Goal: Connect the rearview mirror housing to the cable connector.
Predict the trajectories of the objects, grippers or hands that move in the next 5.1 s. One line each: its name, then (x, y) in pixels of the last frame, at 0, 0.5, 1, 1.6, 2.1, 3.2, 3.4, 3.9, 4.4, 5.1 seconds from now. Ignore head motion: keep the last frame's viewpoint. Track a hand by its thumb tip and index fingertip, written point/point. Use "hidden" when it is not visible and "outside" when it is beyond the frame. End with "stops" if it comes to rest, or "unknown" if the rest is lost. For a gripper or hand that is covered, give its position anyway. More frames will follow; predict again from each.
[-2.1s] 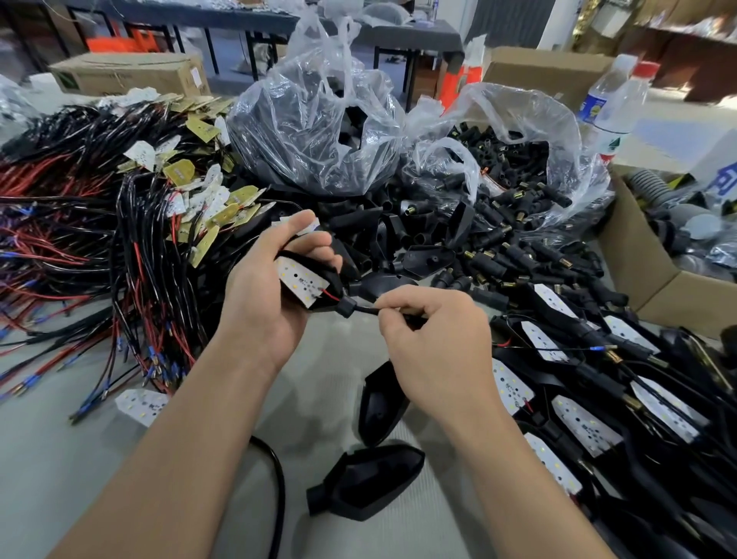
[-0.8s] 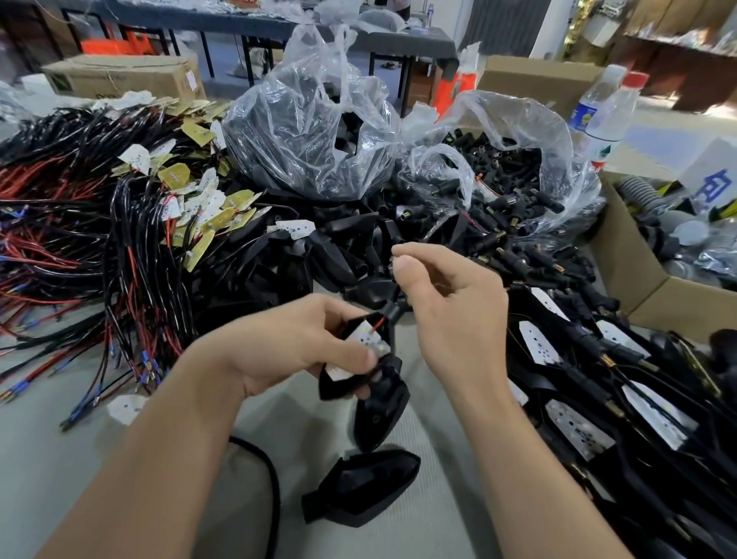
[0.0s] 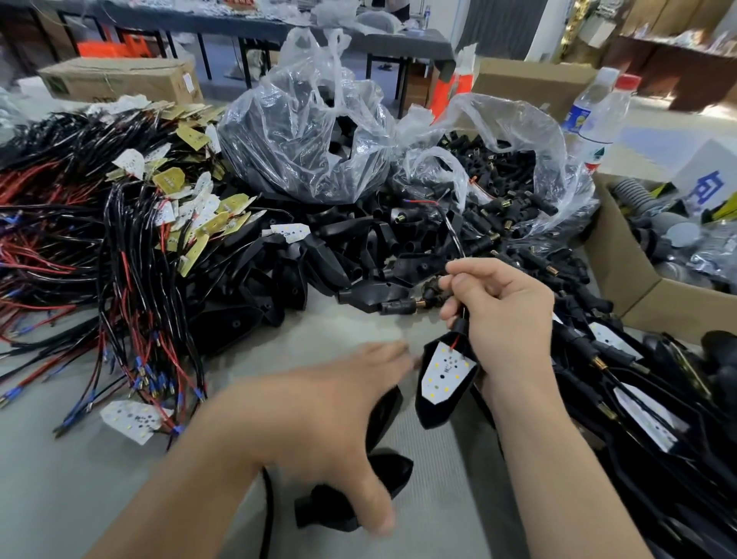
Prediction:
black mirror housing with white LED board and cable: (444, 377) (427, 400) (413, 519) outside outside outside outside outside outside hidden
black cylindrical connector with brass tip: hidden hidden hidden (422, 296) (434, 297) (436, 304) (434, 307) (425, 309) (403, 300) (378, 273)
left hand: (421, 461)/(418, 334) (366, 276)/(368, 252) (305, 264)/(327, 259) (360, 302)/(377, 291) (369, 301)/(381, 299) (377, 314)/(391, 313) (377, 314)/(389, 312) (381, 309)/(391, 308) (401, 316)/(403, 290) (380, 290)/(399, 301)
right hand: (455, 282)/(445, 273) (422, 292)/(412, 288) (368, 372)/(348, 379) (414, 302)/(411, 300) (435, 306)/(417, 293) (436, 314)/(415, 298) (437, 317)/(412, 303) (424, 320)/(401, 299) (406, 309)/(416, 294) (389, 301)/(388, 281)

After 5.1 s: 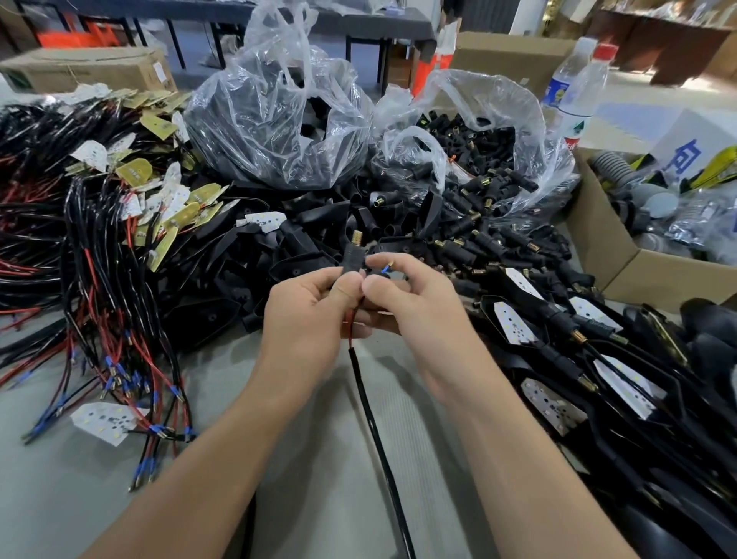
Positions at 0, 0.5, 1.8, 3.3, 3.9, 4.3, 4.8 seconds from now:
black mirror housing with white LED board and cable: hidden hidden hidden (420, 550) (410, 549) (407, 549) (400, 547)
black cylindrical connector with brass tip: (354, 258) (369, 269) (355, 277) (326, 275) (340, 280) (335, 280) (324, 276)
left hand: (356, 276)/(376, 286) (361, 296)/(380, 270) (357, 273)/(363, 268) (291, 252)/(328, 266) (302, 250)/(346, 271) (296, 248)/(343, 269) (289, 242)/(329, 262)
right hand: (367, 287)/(365, 266) (367, 285)/(361, 271) (368, 281)/(383, 293) (392, 283)/(405, 313) (371, 303)/(386, 333) (375, 305)/(390, 336) (366, 298)/(376, 329)

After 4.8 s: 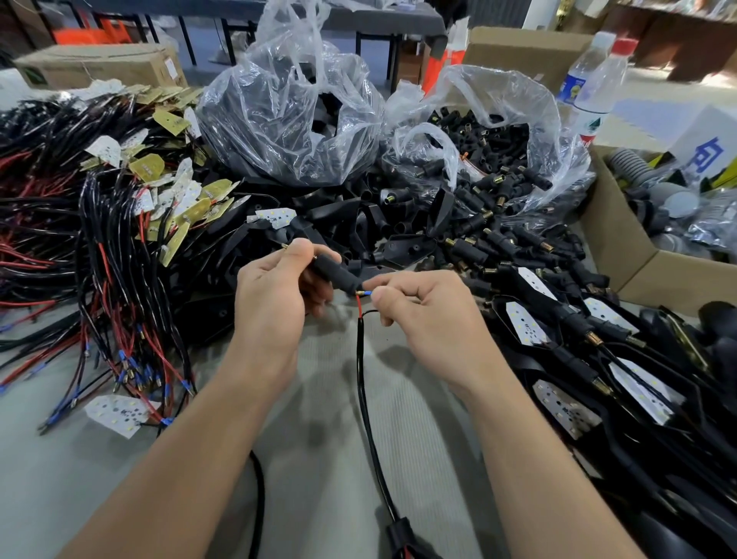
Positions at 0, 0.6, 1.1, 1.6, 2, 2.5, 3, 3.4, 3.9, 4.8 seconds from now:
black mirror housing with white LED board and cable: (408, 546) (405, 541) (399, 542) (392, 550) (393, 543) (391, 543) (399, 542) (403, 542) (403, 540) (396, 541)
black cylindrical connector with brass tip: (334, 273) (331, 272) (336, 272) (347, 282) (333, 271) (340, 272) (351, 274) (353, 276) (343, 270) (360, 266)
left hand: (300, 239)/(340, 259) (295, 240)/(338, 260) (303, 249)/(338, 261) (318, 247)/(352, 271) (297, 243)/(334, 260) (303, 243)/(349, 262) (322, 239)/(347, 262) (324, 244)/(351, 280) (312, 237)/(342, 269) (333, 238)/(365, 271)
right hand: (376, 295)/(385, 327) (367, 309)/(376, 335) (370, 289)/(368, 309) (367, 307)/(375, 332) (386, 288)/(383, 298) (375, 286)/(369, 297) (379, 286)/(374, 306) (385, 281)/(384, 302) (380, 292)/(384, 312) (380, 278)/(388, 300)

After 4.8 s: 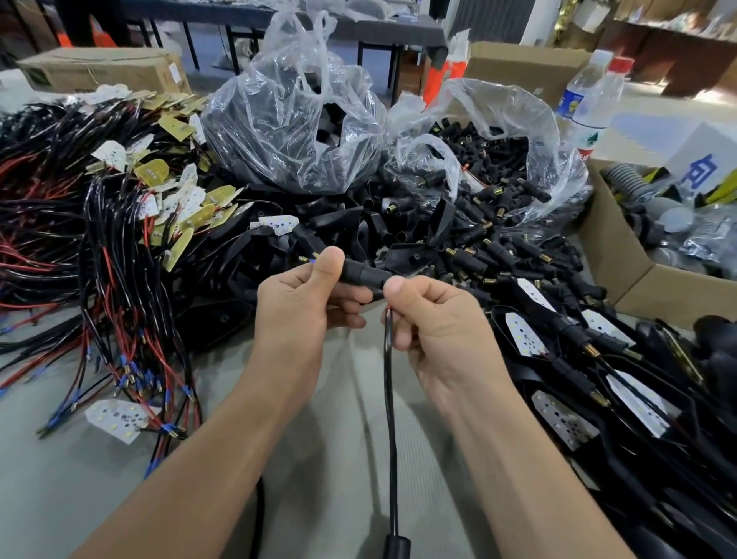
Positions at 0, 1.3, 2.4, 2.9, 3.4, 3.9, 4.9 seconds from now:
black mirror housing with white LED board and cable: (397, 550) (394, 440) (357, 300) (357, 304) (352, 309) (355, 307) (348, 306)
black cylindrical connector with brass tip: (364, 275) (346, 354) (431, 276) (431, 284) (424, 286) (429, 279) (421, 279)
left hand: (338, 247)/(369, 280) (135, 208)/(174, 216) (373, 305)/(380, 291) (371, 293)/(385, 304) (371, 299)/(380, 301) (372, 299)/(382, 312) (358, 299)/(368, 310)
right hand: (383, 287)/(391, 309) (354, 373)/(355, 389) (414, 292)/(411, 269) (414, 305)/(419, 276) (411, 284)/(414, 292) (412, 278)/(416, 280) (402, 282)/(404, 284)

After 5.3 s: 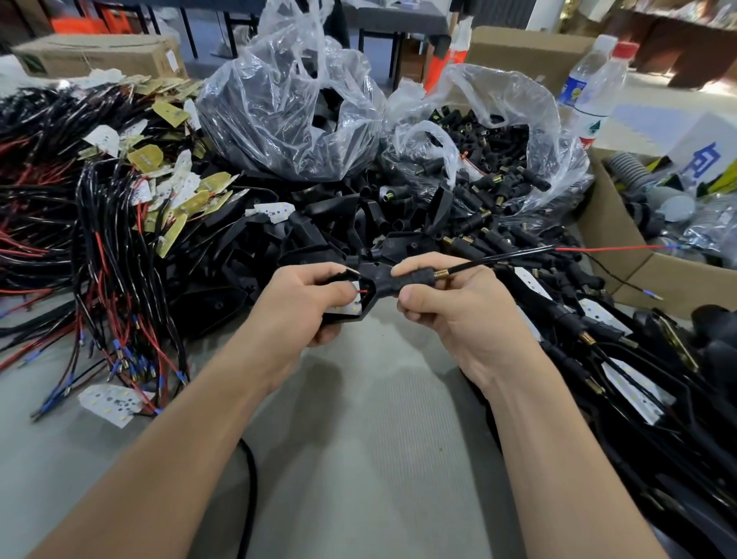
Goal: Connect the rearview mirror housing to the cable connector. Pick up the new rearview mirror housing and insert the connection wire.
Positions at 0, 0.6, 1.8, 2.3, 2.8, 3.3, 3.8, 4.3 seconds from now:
black mirror housing with white LED board and cable: (342, 295) (335, 292) (372, 285) (371, 271) (523, 324) (513, 349) stops
black cylindrical connector with brass tip: (413, 279) (391, 279) (432, 267) (434, 256) (591, 345) (571, 388) stops
empty black mirror housing: (369, 281) (369, 281) (369, 281) (369, 281) (369, 281) (369, 281) (363, 271) (347, 264)
left hand: (353, 290)/(364, 292) (349, 287)/(365, 280) (365, 293)/(369, 275) (360, 273)/(379, 275) (366, 296)/(381, 289) (332, 302)/(336, 244) (307, 265)/(303, 248) (339, 272)/(357, 231)
right hand: (395, 300)/(393, 277) (400, 273)/(378, 272) (489, 233)/(450, 267) (449, 235)/(469, 242) (589, 341)/(596, 349) (405, 314)/(385, 294) (366, 283)/(368, 262) (393, 274)/(370, 269)

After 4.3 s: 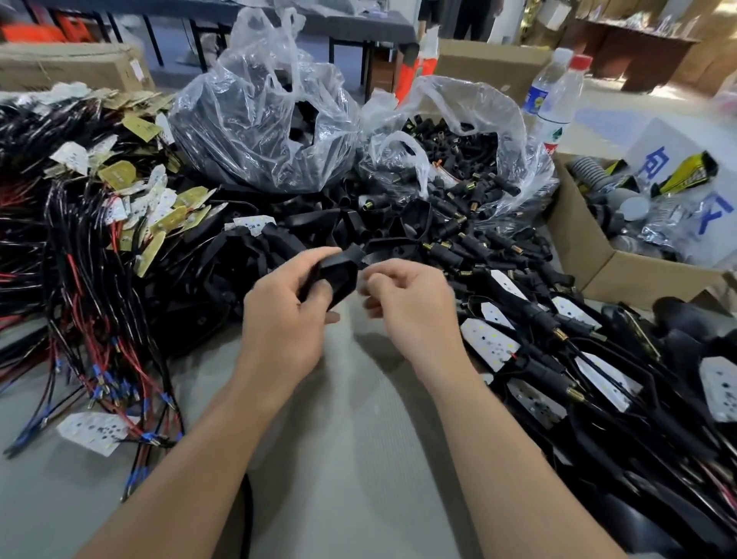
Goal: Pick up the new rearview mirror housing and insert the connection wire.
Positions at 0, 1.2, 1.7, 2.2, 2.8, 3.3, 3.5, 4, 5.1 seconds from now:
empty black mirror housing: (333, 275) (263, 225) (28, 239) (50, 251) (202, 246) (312, 292) (315, 295) (321, 310) (313, 303)
black and red connection wire with LED board: hidden hidden hidden (142, 307) (333, 199) (393, 252) (409, 248) (445, 229) (461, 241)
left hand: (324, 283)/(340, 243) (259, 223)/(282, 205) (15, 221)/(74, 212) (58, 225)/(92, 222) (204, 225)/(241, 231) (316, 276)/(348, 295) (317, 279)/(351, 290) (333, 296)/(356, 296) (331, 290)/(352, 289)
right hand: (377, 282)/(355, 279) (334, 271)/(308, 305) (84, 299)/(125, 304) (124, 304)/(155, 317) (328, 193)/(318, 198) (384, 261)/(392, 249) (403, 245)/(405, 243) (433, 230)/(434, 225) (397, 248)/(390, 260)

